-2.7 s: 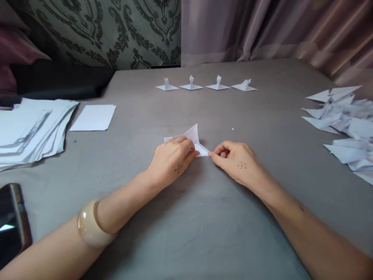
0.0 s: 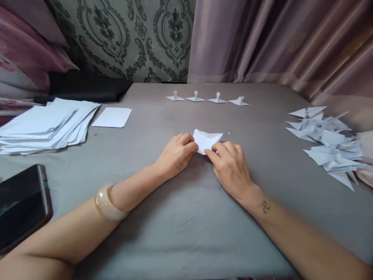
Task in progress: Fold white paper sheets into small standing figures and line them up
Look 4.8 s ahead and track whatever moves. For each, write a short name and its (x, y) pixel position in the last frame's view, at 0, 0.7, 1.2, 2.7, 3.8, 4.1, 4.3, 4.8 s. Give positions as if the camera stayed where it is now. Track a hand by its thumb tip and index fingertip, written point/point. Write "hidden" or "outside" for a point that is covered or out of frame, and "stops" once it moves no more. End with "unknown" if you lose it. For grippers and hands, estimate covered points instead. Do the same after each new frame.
partly folded white paper figure: (205, 142) (204, 141) (200, 140) (196, 142) (197, 140) (203, 141) stops
left hand: (192, 149)/(196, 152) (190, 159)/(192, 159) (190, 154)/(189, 158) (187, 153)/(187, 154) (188, 156)/(203, 155) (189, 157)/(202, 158) (190, 157)/(203, 157) (191, 158)/(202, 154)
right hand: (213, 154)/(206, 154) (211, 156)/(202, 154) (202, 152)/(203, 156) (204, 148)/(203, 149) (203, 150)/(201, 148) (213, 128)/(209, 130) (220, 147)/(216, 147) (213, 153)/(208, 149)

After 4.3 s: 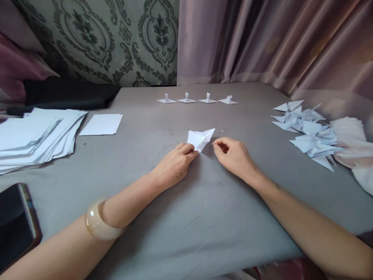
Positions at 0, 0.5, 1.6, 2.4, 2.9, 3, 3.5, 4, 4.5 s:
partly folded white paper figure: (199, 140) (199, 140) (196, 141) (194, 142) stops
left hand: (188, 157)/(200, 156) (189, 158)/(199, 154) (190, 158)/(198, 153) (189, 153)/(187, 157) (189, 152)/(186, 157) (189, 153)/(186, 156) (186, 155)/(185, 157) (180, 144)/(181, 147) (181, 150)/(189, 149)
right hand: (216, 145)/(212, 145) (210, 151)/(204, 148) (209, 156)/(199, 151) (213, 155)/(200, 151) (207, 161)/(195, 158) (205, 161)/(195, 158) (201, 164)/(192, 157) (194, 170)/(189, 159) (200, 165)/(196, 159)

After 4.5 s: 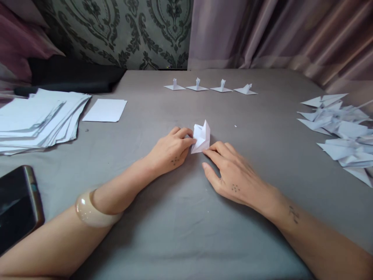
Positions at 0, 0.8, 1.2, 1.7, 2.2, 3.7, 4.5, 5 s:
partly folded white paper figure: (201, 138) (209, 136) (200, 142) (200, 140) (201, 138) stops
left hand: (188, 145)/(197, 144) (187, 147)/(201, 142) (197, 151)/(199, 153) (205, 151)/(199, 155) (204, 146)/(199, 154) (203, 145)/(199, 151) (198, 145)/(199, 143) (197, 144)/(202, 144)
right hand: (207, 165)/(203, 156) (217, 139)/(221, 132) (219, 139)/(219, 129) (216, 156)/(211, 153) (217, 151)/(214, 154) (228, 147)/(226, 147) (205, 163)/(202, 154) (210, 161)/(210, 159)

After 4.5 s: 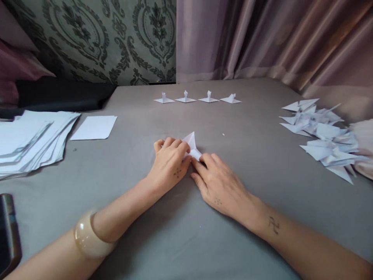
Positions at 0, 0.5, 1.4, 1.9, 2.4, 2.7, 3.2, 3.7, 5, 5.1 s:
partly folded white paper figure: (190, 148) (192, 150) (196, 149) (199, 149) (195, 149) (192, 150) (190, 150) (190, 149) (200, 150) (200, 150)
left hand: (188, 156)/(189, 155) (186, 156)/(192, 155) (190, 168)/(187, 171) (187, 168)/(183, 173) (183, 163)/(184, 169) (182, 163)/(183, 169) (182, 164)/(182, 170) (182, 162)/(180, 163) (195, 172)/(194, 171) (195, 173)/(195, 171)
right hand: (194, 174)/(192, 165) (199, 172)/(200, 169) (207, 164)/(203, 167) (199, 165)/(201, 168) (197, 159)/(203, 166) (203, 156)/(204, 163) (201, 157)/(205, 160) (201, 157)/(200, 158) (216, 148)/(212, 149) (219, 157)/(214, 157)

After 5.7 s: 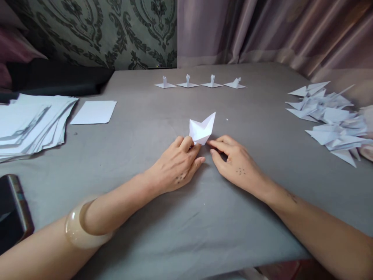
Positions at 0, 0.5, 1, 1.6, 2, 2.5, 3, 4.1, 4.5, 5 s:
partly folded white paper figure: (202, 131) (198, 131) (198, 131) (197, 132) (196, 133) (194, 134) (192, 133) (199, 132) (205, 130) (208, 144)
left hand: (205, 160)/(201, 153) (207, 165)/(202, 149) (206, 165)/(201, 148) (194, 154)/(196, 153) (187, 147)/(191, 149) (174, 133)/(178, 131) (171, 131)/(175, 130) (183, 140)/(189, 137) (188, 130)/(190, 128) (202, 140)/(201, 143)
right hand: (214, 150)/(205, 144) (212, 157)/(203, 146) (215, 157)/(201, 144) (208, 158)/(201, 147) (207, 158)/(198, 150) (199, 162)/(194, 148) (193, 164)/(185, 149) (219, 140)/(209, 126) (214, 133)/(209, 135) (218, 137)/(209, 142)

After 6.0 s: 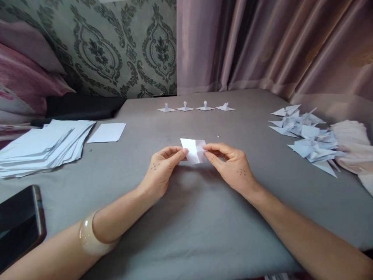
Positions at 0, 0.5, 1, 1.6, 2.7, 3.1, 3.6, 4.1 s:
partly folded white paper figure: (194, 151) (197, 153) (196, 153) (195, 161) (197, 156) (197, 160) (196, 162) (196, 165)
left hand: (189, 150)/(185, 152) (194, 156)/(191, 153) (191, 156)/(190, 155) (195, 160)/(195, 159) (192, 159)/(194, 159) (194, 160)/(196, 158) (196, 162)/(198, 161) (195, 164)/(197, 164)
right hand: (206, 154)/(203, 150) (205, 154)/(205, 150) (205, 155)/(204, 153) (203, 158)/(200, 158) (208, 158)/(201, 157) (206, 160)/(199, 159) (206, 163)/(200, 163) (205, 163)/(200, 164)

